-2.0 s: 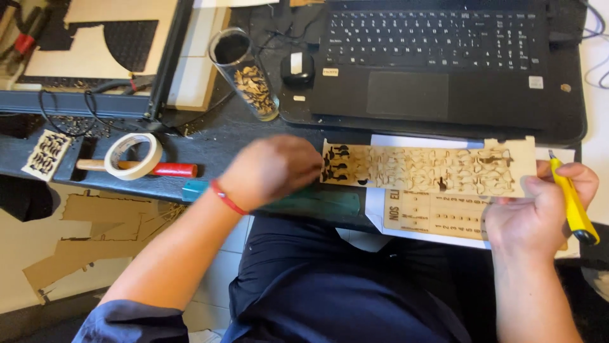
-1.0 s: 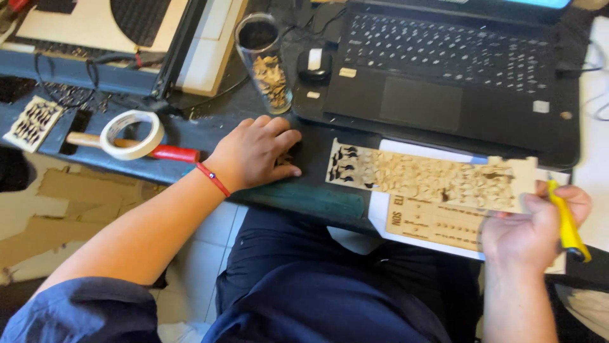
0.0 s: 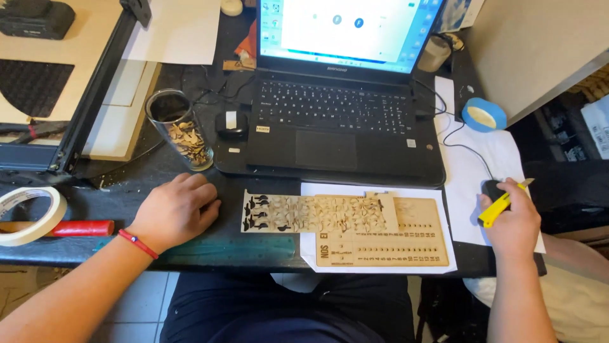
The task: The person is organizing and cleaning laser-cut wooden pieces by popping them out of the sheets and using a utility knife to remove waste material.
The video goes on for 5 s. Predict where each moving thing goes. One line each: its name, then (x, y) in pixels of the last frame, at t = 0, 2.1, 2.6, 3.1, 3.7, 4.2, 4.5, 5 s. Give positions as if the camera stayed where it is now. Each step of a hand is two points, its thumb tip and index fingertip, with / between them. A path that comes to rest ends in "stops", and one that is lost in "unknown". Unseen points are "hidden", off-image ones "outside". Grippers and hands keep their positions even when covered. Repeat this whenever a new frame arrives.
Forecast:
small bunch of wooden cutouts: hidden (161, 237) (161, 237) (161, 237) (196, 216) (194, 216) hidden hidden
left hand: (218, 203)/(204, 205) (123, 20)/(126, 72) (136, 34)/(161, 84) (215, 210)/(198, 183) (198, 215)/(202, 209) (198, 215)/(214, 200) (197, 213)/(214, 213) (194, 220)/(200, 217)

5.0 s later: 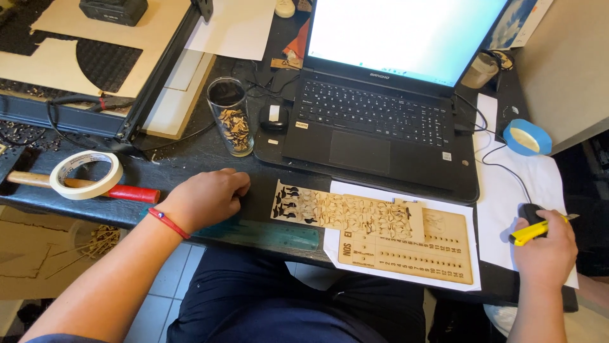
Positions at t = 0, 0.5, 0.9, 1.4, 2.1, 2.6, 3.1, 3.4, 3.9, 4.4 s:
left hand: (232, 200)/(237, 198) (230, 200)/(233, 200) (229, 199)/(230, 198) (227, 198)/(227, 195) (225, 202)/(237, 194) (226, 204)/(240, 190) (231, 197)/(239, 193) (230, 200)/(236, 192) (218, 152)/(230, 157) (222, 94)/(238, 94)

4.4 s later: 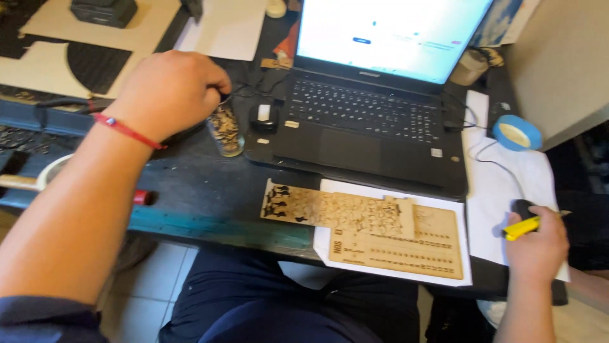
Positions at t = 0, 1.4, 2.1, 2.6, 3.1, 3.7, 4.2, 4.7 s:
left hand: (207, 93)/(224, 93) (246, 242)/(243, 219) (253, 259)/(257, 232) (251, 257)/(255, 230) (243, 197)/(245, 193) stops

